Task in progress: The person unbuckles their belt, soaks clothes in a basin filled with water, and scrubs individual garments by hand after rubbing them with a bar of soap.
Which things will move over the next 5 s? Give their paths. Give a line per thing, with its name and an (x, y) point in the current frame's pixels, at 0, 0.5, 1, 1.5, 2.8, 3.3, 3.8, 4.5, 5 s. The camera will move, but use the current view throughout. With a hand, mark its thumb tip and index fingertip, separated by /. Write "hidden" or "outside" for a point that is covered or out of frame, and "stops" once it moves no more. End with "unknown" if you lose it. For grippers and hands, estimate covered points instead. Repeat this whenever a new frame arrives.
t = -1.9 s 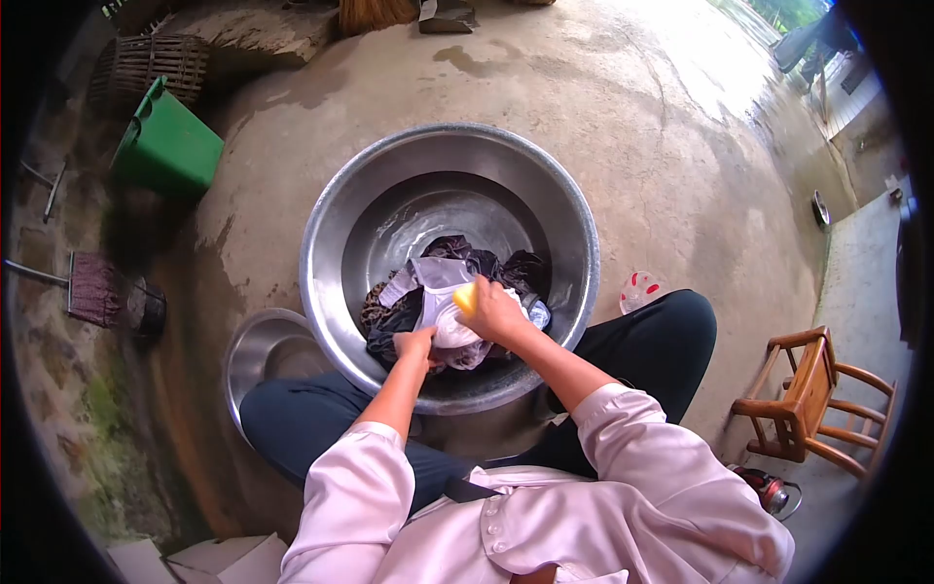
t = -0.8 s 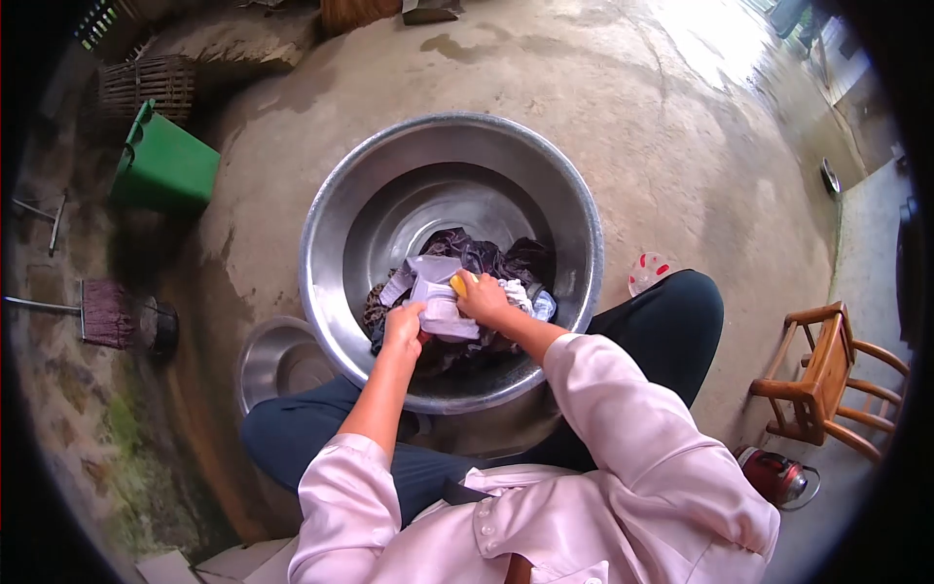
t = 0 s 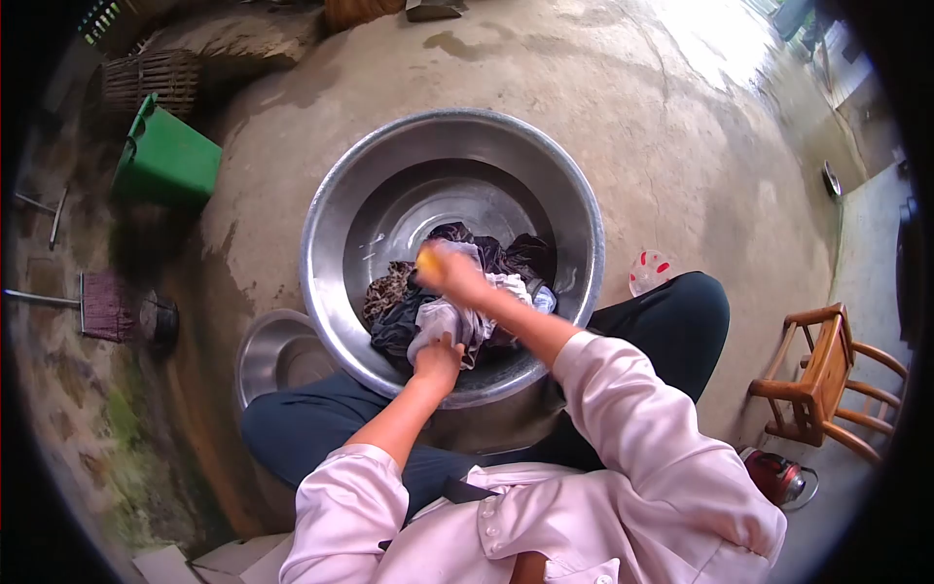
yellow bar of soap: (428, 261) (442, 295) (419, 316) hidden (505, 237) (476, 251) (445, 266) (461, 249) (472, 250)
lavender bra: (451, 310) (466, 317) (470, 296) (448, 289) (418, 256) (450, 288) (420, 305) (425, 297) (392, 274)
left hand: (453, 358)/(453, 351) (441, 340)/(430, 325) (443, 343)/(442, 351) (413, 304)/(397, 297) (369, 293)/(378, 270) (407, 348)/(416, 338) (384, 334)/(384, 327) (375, 329)/(379, 321) (358, 297)/(363, 274)
right hand: (426, 279)/(432, 255) (456, 306)/(453, 285) (425, 335)/(418, 299) (502, 252)/(502, 229) (500, 231)/(518, 211) (416, 326)/(403, 307) (446, 278)/(451, 251) (463, 258)/(464, 237) (461, 243)/(471, 224)

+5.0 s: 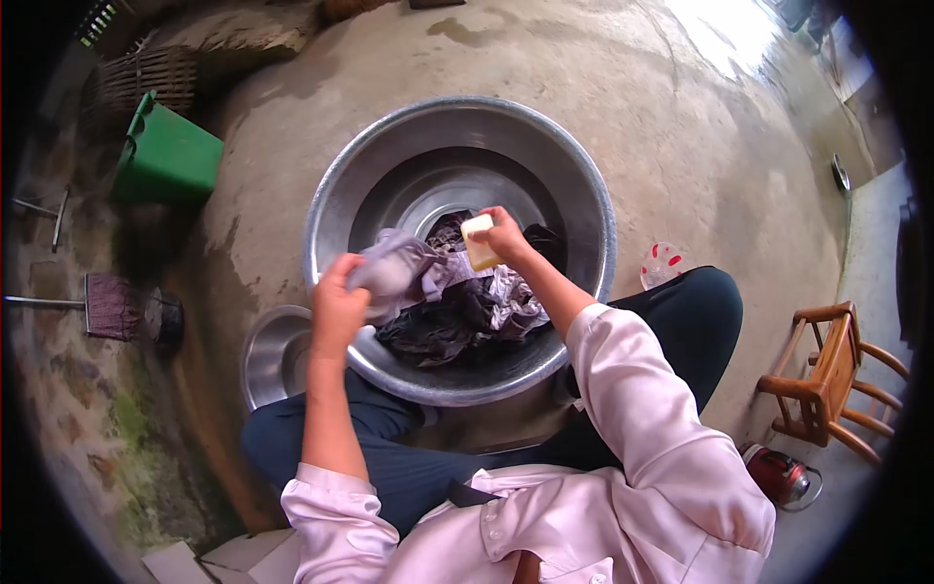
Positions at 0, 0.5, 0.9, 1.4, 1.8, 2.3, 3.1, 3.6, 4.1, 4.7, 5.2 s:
yellow bar of soap: (480, 242) (462, 266) (448, 285) (456, 275) hidden hidden (491, 348) stops
lavender bra: (397, 272) (439, 292) (441, 306) (440, 300) (452, 319) (408, 298) (411, 287) (423, 284) (451, 319) (457, 293) (444, 326)
left hand: (362, 296)/(367, 271) (401, 325)/(389, 321) (430, 331)/(429, 339) (430, 333)/(426, 330) (434, 362)/(427, 351) (354, 308)/(356, 302) (379, 261)/(383, 252) (380, 252)/(389, 259) (396, 259)/(414, 264) (396, 267)/(416, 266) (411, 267)/(430, 263)
right hand: (469, 236)/(479, 216) (420, 332)/(413, 307) (458, 288)/(458, 269) (458, 277)/(461, 261) (447, 283)/(442, 270) (466, 255)/(463, 238) (420, 283)/(414, 233) (438, 231)/(443, 222) (398, 262)/(412, 270) (366, 293)/(390, 300) (402, 253)/(419, 269)

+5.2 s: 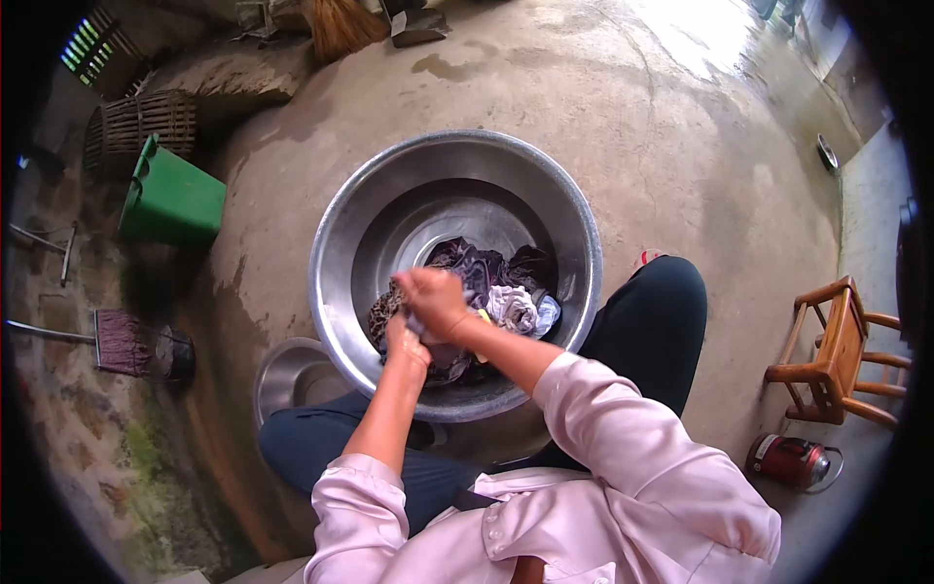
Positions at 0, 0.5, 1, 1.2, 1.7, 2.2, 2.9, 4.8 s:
lavender bra: (441, 342) (442, 309) (405, 289) (428, 296) (455, 350) (447, 316) (445, 353) (454, 325)
left hand: (408, 291)/(425, 286) (436, 296)/(426, 291) (367, 291)/(361, 274) (390, 288)/(388, 269) (396, 281)/(416, 283) (380, 296)/(407, 297) (406, 279)/(427, 286) (374, 304)/(377, 307)
right hand: (397, 277)/(414, 291) (390, 251)/(402, 265) (441, 241)/(428, 235) (436, 242)/(443, 230) (392, 279)/(409, 286) (376, 308)/(393, 312) (400, 268)/(417, 276) (363, 323)/(380, 322)

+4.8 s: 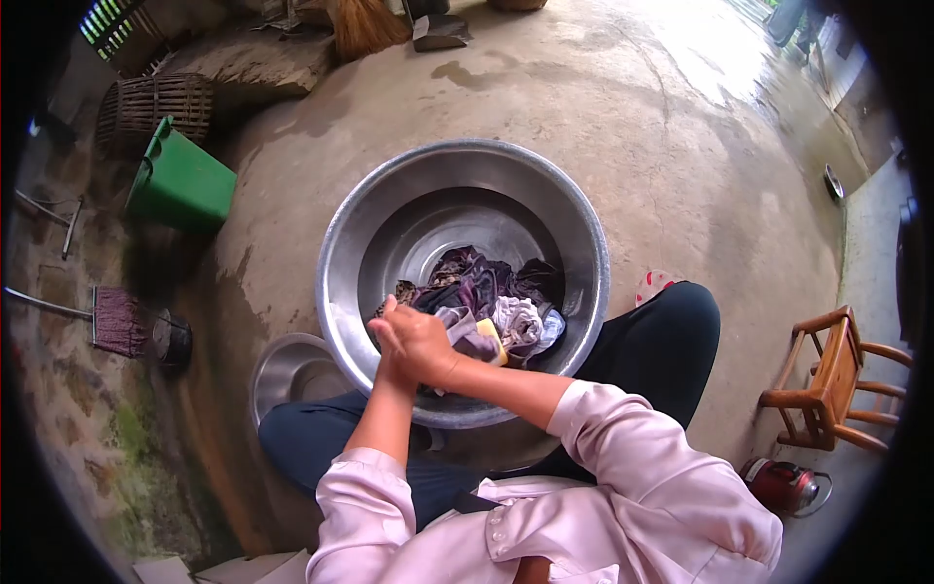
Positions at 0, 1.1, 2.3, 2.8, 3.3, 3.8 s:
lavender bra: (464, 333) (440, 309) (465, 315) (441, 288) (447, 338) (456, 334)
left hand: (384, 306)/(387, 309) (408, 292)/(412, 288) (371, 273)/(390, 288) (430, 308)/(423, 312) (424, 292)/(438, 294) (433, 297)/(442, 302)
right hand: (376, 324)/(392, 325) (439, 254)/(443, 262) (380, 310)/(386, 304) (392, 300)/(403, 301) (411, 273)/(424, 287) (417, 273)/(429, 287)

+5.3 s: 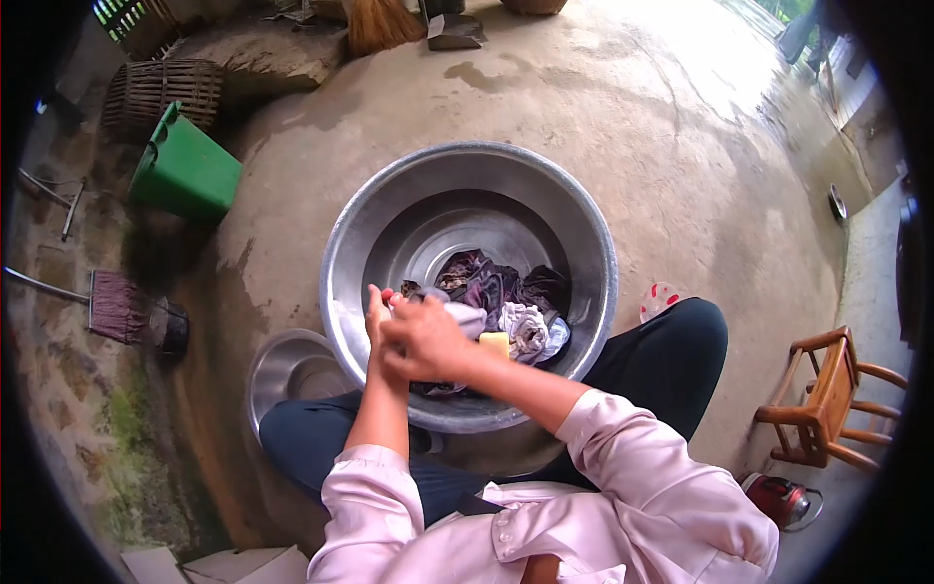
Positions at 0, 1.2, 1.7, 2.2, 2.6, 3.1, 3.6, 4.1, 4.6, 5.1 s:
lavender bra: (454, 314) (461, 341) (431, 308) (447, 291) (481, 315) (461, 352) (466, 336) (440, 299) (448, 302) (464, 310)
left hand: (375, 284)/(391, 287) (452, 289)/(456, 297) (407, 275)/(412, 286) (400, 268)/(397, 281) (399, 286)/(415, 298) (427, 282)/(442, 284) (439, 285)/(453, 287) (406, 278)/(414, 280) (382, 272)/(392, 298) (414, 293)/(429, 288)
right hand: (394, 333)/(395, 320) (437, 276)/(454, 290) (451, 317)/(447, 307) (462, 248)/(470, 247) (397, 318)/(403, 315) (429, 276)/(438, 284) (450, 263)/(462, 278) (461, 283)/(462, 282) (388, 347)/(390, 333) (408, 316)/(418, 316)

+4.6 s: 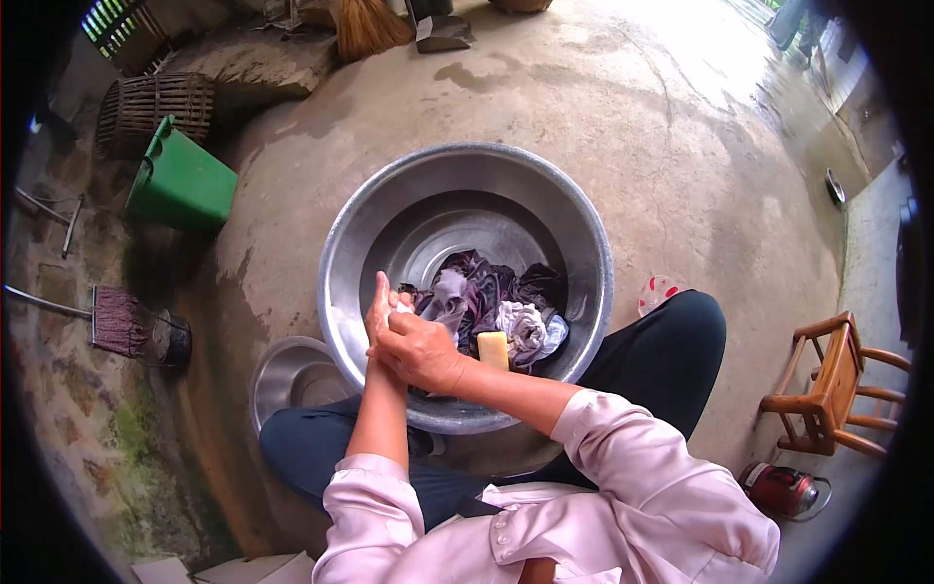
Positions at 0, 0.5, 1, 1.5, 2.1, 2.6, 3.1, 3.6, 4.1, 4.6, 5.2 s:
lavender bra: (441, 304) (458, 312) (456, 369) (458, 346) (417, 306) (426, 281) (427, 305) (422, 305) (456, 361) (457, 349) (461, 334)
left hand: (376, 277)/(387, 302) (408, 296)/(423, 291) (418, 296)/(433, 290) (433, 296)/(450, 294) (389, 276)/(399, 272) (368, 274)/(374, 275) (375, 278)/(374, 293) (387, 301)/(409, 296) (419, 310)/(420, 304) (438, 309)/(451, 303) (435, 301)/(451, 305)
right hand: (381, 351)/(383, 337) (401, 320)/(411, 320) (416, 293)/(426, 300) (442, 266)/(449, 282) (443, 304)/(460, 289) (459, 240)/(463, 248) (440, 306)/(450, 281) (390, 340)/(398, 318) (416, 313)/(430, 312) (430, 295)/(442, 299) (455, 262)/(472, 275)

